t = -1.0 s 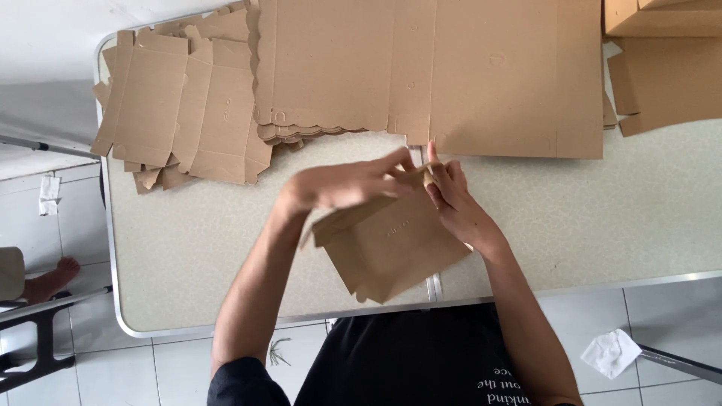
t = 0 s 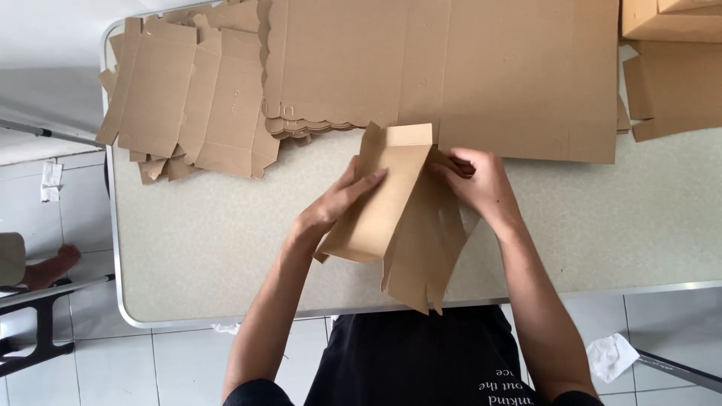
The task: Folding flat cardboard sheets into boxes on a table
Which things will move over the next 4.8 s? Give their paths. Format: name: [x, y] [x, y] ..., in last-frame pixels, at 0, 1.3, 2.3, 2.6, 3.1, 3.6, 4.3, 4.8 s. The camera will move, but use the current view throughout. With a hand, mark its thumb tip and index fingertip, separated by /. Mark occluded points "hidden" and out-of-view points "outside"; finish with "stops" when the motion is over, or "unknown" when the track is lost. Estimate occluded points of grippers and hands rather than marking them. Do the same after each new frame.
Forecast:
brown cardboard box blank: [397, 217] [382, 162] [383, 164] [382, 156] [373, 166] [377, 191] [375, 203] [379, 209]
left hand: [400, 171]/[369, 155] [385, 187]/[351, 136] [386, 175]/[395, 152] [378, 176]/[388, 163] [417, 153]/[432, 150] [426, 154]/[420, 159] [425, 173]/[419, 170] [424, 172]/[416, 168]
right hand: [443, 173]/[438, 163] [444, 153]/[452, 143] [434, 155]/[433, 143] [434, 151]/[441, 140] [436, 155]/[439, 145] [442, 172]/[447, 153] [440, 173]/[434, 154] [438, 173]/[437, 153]

